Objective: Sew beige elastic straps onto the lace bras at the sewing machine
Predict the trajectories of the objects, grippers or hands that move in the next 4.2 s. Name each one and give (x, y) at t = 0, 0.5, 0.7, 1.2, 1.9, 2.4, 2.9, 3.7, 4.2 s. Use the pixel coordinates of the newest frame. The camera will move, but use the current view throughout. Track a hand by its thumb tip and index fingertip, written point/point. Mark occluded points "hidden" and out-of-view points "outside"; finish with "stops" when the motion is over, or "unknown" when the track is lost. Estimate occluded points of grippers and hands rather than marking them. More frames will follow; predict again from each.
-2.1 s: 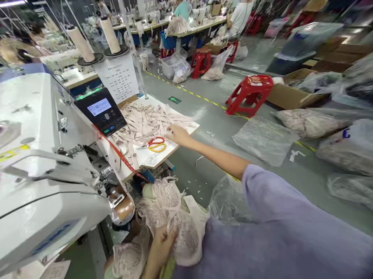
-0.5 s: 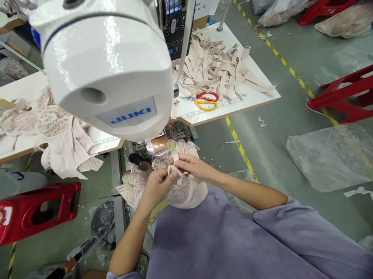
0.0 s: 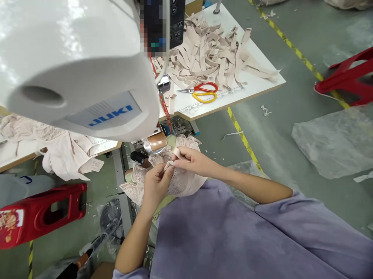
beige lace bra: (184, 181) (187, 180) (187, 181) (184, 175) (181, 173) (184, 170) (185, 176) (183, 179) (181, 176)
beige elastic strap: (174, 157) (176, 158) (176, 158) (176, 156) (174, 157) (177, 150) (186, 141) (172, 149) (166, 146)
left hand: (172, 166)/(168, 178) (172, 164)/(172, 170) (171, 163)/(172, 170) (171, 164)/(172, 169) (166, 161)/(169, 165) (172, 164)/(169, 168) (168, 162)/(163, 169) (166, 162)/(160, 169) (164, 169)/(161, 163)
right hand: (174, 162)/(175, 163) (173, 162)/(180, 165) (174, 162)/(179, 165) (173, 161)/(180, 164) (172, 163)/(180, 165) (175, 154)/(182, 157) (181, 134)/(177, 142) (170, 157)/(170, 166) (161, 148)/(161, 158)

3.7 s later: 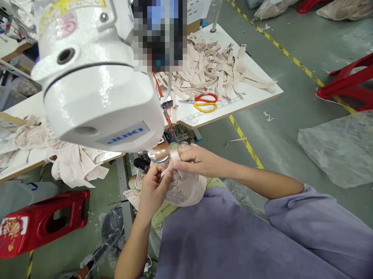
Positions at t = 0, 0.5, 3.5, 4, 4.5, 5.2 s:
beige lace bra: (186, 188) (185, 185) (174, 176) (175, 175) (176, 169) (175, 161)
beige elastic strap: (175, 159) (170, 156) hidden hidden hidden (162, 146)
left hand: (170, 171)/(164, 178) (168, 177)/(165, 172) (157, 155)/(160, 150) (157, 155)/(160, 150) (157, 156)/(160, 151) (157, 163)/(158, 155)
right hand: (174, 167)/(174, 175) (166, 158)/(166, 167) (156, 131)/(158, 131) (158, 130)/(158, 131) (158, 130)/(158, 129) (156, 129)/(156, 128)

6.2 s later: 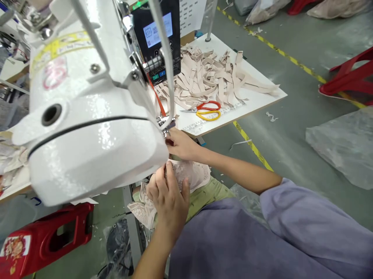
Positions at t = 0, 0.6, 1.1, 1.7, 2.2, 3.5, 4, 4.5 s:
beige lace bra: (188, 173) (186, 173) (190, 172) (183, 173) (180, 178) (199, 192) (183, 204) (178, 205)
beige elastic strap: hidden hidden hidden (162, 156) (163, 159) (180, 172) (144, 185) (110, 208)
left hand: (185, 179)/(170, 163) (180, 178)/(170, 162) (179, 176)/(170, 160) (171, 178)/(157, 165) (162, 174)/(155, 170) (170, 192)/(169, 188) (137, 195)/(139, 202) (55, 215)/(57, 218)
right hand: (161, 146)/(162, 145) (162, 145)/(159, 143) (162, 143)/(161, 141) (167, 141)/(167, 140) (174, 164)/(176, 156) (189, 177)/(183, 176) (189, 190)/(187, 189) (200, 187)/(199, 188)

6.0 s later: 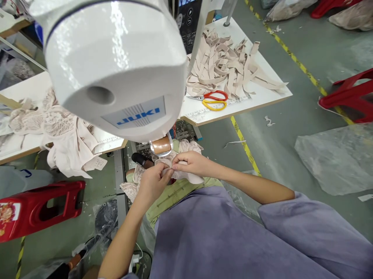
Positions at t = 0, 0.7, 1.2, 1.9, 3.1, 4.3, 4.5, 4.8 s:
beige lace bra: (182, 174) (166, 167) (171, 170) (164, 169) (160, 172) (168, 166) stops
beige elastic strap: (166, 162) (168, 159) (183, 176) (175, 167) (170, 169) (175, 168) (183, 165) (183, 165)
left hand: (172, 173)/(169, 173) (168, 163)/(166, 158) (183, 180)/(185, 174) (172, 169)/(173, 171) (173, 173)/(176, 172) (174, 168)/(175, 171) (177, 171)/(176, 166) (180, 171)/(180, 168)
right hand: (173, 167)/(174, 169) (172, 163)/(172, 164) (182, 183)/(179, 178) (174, 168)/(174, 173) (176, 171)/(180, 175) (183, 164)/(178, 166) (184, 169)/(182, 164) (183, 169)/(180, 164)

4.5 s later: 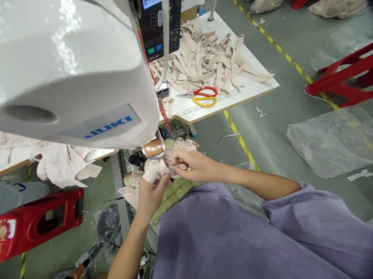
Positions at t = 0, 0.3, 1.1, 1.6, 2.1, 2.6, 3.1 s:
beige lace bra: (160, 167) (160, 168) (164, 168) (157, 169) (163, 159) (163, 158) (166, 158)
beige elastic strap: (176, 166) (176, 166) (175, 160) (166, 155) (159, 146) (155, 150) (157, 145)
left hand: (170, 174)/(170, 167) (173, 173)/(173, 170) (169, 166)/(168, 164) (119, 209)/(114, 167) (155, 168)/(153, 152) (158, 165)/(154, 147) (156, 164)/(154, 146)
right hand: (178, 170)/(175, 165) (176, 170)/(173, 166) (172, 168)/(171, 168) (161, 166)/(159, 166) unknown

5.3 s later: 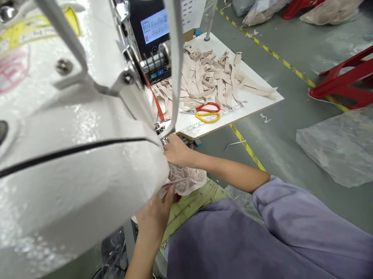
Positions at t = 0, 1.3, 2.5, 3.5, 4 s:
beige lace bra: (182, 180) (184, 179) (184, 189) (181, 188) (178, 194)
red and yellow scissors: (204, 112) (204, 112) (204, 112) (204, 112) (213, 132)
left hand: (170, 185)/(157, 168) (168, 186)/(154, 170) (180, 190)/(183, 202) (167, 190)/(168, 201) (160, 198)/(165, 202)
right hand: (153, 149)/(149, 142) (153, 148)/(148, 140) (184, 191)/(186, 193) (185, 167)/(179, 165) (210, 139)/(211, 133)

